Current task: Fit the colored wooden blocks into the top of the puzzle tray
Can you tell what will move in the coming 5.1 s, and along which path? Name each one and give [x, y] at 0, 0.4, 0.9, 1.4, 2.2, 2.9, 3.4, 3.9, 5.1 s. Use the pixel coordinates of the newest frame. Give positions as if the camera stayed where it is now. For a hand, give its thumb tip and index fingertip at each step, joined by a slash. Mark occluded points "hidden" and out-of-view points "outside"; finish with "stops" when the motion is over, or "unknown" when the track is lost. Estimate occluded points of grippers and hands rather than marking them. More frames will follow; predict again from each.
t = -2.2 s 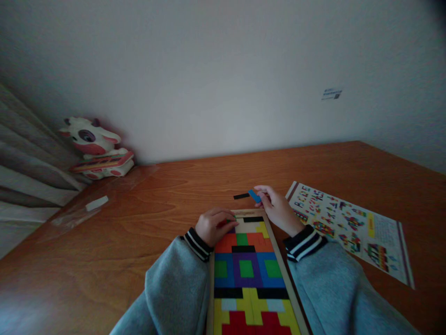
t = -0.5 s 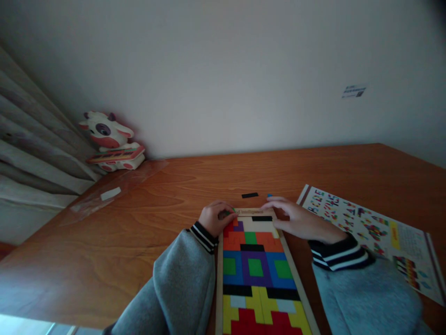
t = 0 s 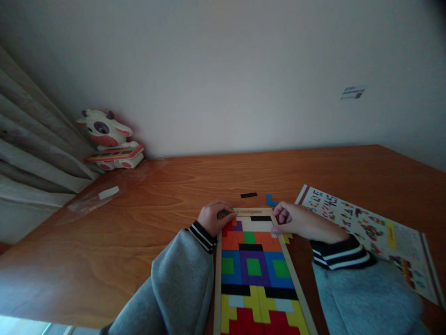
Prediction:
yellow T-shaped block: [287, 237] [287, 237] [287, 237] [287, 237] [287, 237] [287, 237] [287, 237] [287, 237] [284, 219]
black bar block: [261, 219] [259, 218] [243, 218] [247, 215] stops
green square block: hidden hidden hidden [232, 216] [243, 219] [249, 228] [246, 224] stops
left hand: [236, 215]/[233, 214] [236, 215]/[233, 213] [237, 214]/[233, 213] [239, 220]/[237, 215] [245, 227]/[243, 219] [245, 232]/[252, 224] [245, 238]/[251, 232] [244, 236]/[249, 232] [238, 228]/[240, 226]
right hand: [273, 231]/[275, 219] [268, 214]/[272, 212] [250, 215]/[258, 209] [273, 201]/[275, 198] [246, 218]/[249, 217] [254, 214]/[256, 213] [270, 204]/[273, 201] [280, 234]/[279, 221] [282, 225]/[283, 218]

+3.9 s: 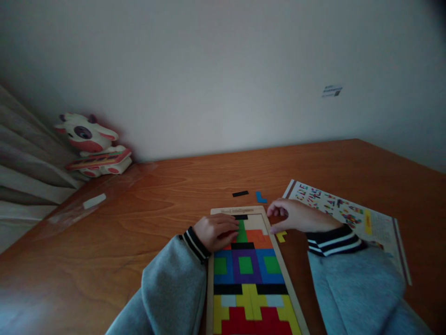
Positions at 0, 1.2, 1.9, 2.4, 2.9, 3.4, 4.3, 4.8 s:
blue L-shaped block: [261, 198] [261, 198] [261, 198] [261, 198] [261, 198] [261, 198] [267, 200] [240, 215]
yellow T-shaped block: [281, 236] [272, 215] [253, 198] [249, 214] [253, 217] stops
left hand: [236, 235]/[240, 231] [229, 228]/[232, 226] [229, 227]/[232, 225] [229, 227]/[232, 226] [229, 227]/[232, 225] [229, 227]/[233, 226] [229, 228]/[232, 226] [233, 230]/[235, 214]
right hand: [270, 230]/[269, 217] [272, 221]/[272, 214] [259, 204]/[255, 199] [256, 224]/[250, 222] [255, 221]/[252, 214] [261, 205]/[256, 203] [268, 201]/[261, 198] [246, 218]/[245, 212]

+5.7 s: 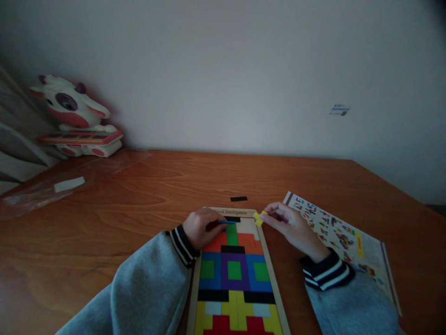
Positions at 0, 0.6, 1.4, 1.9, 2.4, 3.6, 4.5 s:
blue L-shaped block: [227, 221] [223, 215] [221, 213] [221, 214] [215, 205] stops
black bar block: [239, 198] [239, 199] [252, 201] [232, 218] [227, 212] stops
green square block: [231, 228] [231, 228] [231, 228] [231, 228] [240, 227] [258, 234] hidden
left hand: [226, 226]/[226, 223] [223, 219]/[224, 217] [222, 217]/[225, 214] [225, 220]/[230, 218] [219, 209]/[220, 215] stops
right hand: [263, 216]/[264, 216] [252, 203]/[246, 197] [260, 206]/[256, 202] [237, 223]/[235, 220] [244, 217]/[245, 204] [256, 220]/[249, 212] [239, 230]/[240, 228]

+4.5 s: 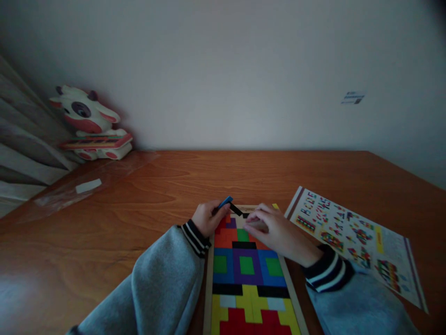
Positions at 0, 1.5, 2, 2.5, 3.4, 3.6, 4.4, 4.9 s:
black bar block: [246, 215] [246, 215] [246, 215] [246, 215] [246, 215] [246, 215] [259, 200] [258, 201]
orange U-shaped block: [254, 239] [256, 231] [255, 236] [266, 209] hidden hidden hidden [274, 212]
orange U-shaped block: [264, 247] [264, 247] [264, 247] [264, 247] [261, 223] [272, 203] stops
right hand: [248, 225]/[250, 223] [247, 233]/[252, 230] [250, 231]/[253, 230] [267, 202]/[265, 204] [262, 225]/[263, 221] [270, 205]/[272, 199] [264, 203]/[262, 203] [235, 234]/[234, 220]

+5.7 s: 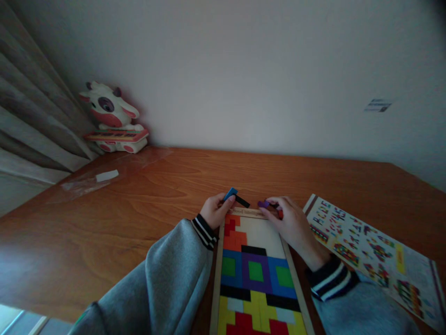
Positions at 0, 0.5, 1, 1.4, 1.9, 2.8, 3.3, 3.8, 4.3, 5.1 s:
small orange block: [236, 220] [234, 218] [237, 211] [240, 205] stops
red block: [230, 226] [230, 226] [230, 226] [230, 226] [230, 224] [255, 208] stops
orange U-shaped block: [239, 238] [239, 238] [239, 238] [239, 238] [239, 238] [239, 238] [239, 240] [277, 215] [275, 230] [269, 238]
right hand: [263, 209]/[267, 203] [241, 222]/[239, 217] [254, 203]/[251, 206] [237, 226]/[237, 218] [235, 225]/[238, 225] [239, 242]/[244, 230] [238, 243]/[243, 238] [275, 217]/[267, 206] [271, 233]/[273, 232] [267, 239]/[262, 231]

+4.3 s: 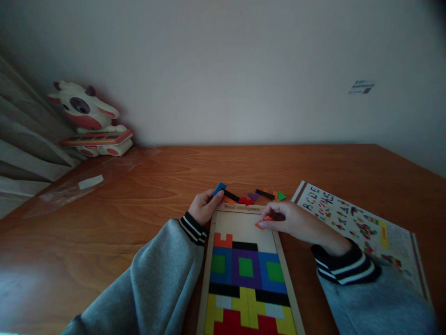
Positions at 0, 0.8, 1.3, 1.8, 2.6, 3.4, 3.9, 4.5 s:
blue L-shaped block: [219, 189] [220, 190] [220, 189] [220, 189] [220, 190] [220, 190] [227, 200] [223, 197]
black bar block: [232, 196] [233, 197] [232, 197] [233, 197] [233, 197] [233, 197] [240, 205] [252, 202]
orange U-shaped block: [264, 221] [259, 229] [244, 232] [239, 236] stops
left hand: [224, 193]/[227, 198] [225, 193]/[226, 201] [224, 194]/[227, 198] [225, 194]/[227, 201] [224, 194]/[226, 201] [225, 193]/[225, 202] [232, 205]/[235, 207] [228, 200]/[235, 202]
right hand: [260, 225]/[263, 223] [256, 231]/[252, 223] [244, 231]/[239, 227] [238, 235]/[235, 230] [244, 245]/[236, 225] [268, 197]/[268, 190] [243, 214]/[240, 200] [249, 206]/[247, 200]

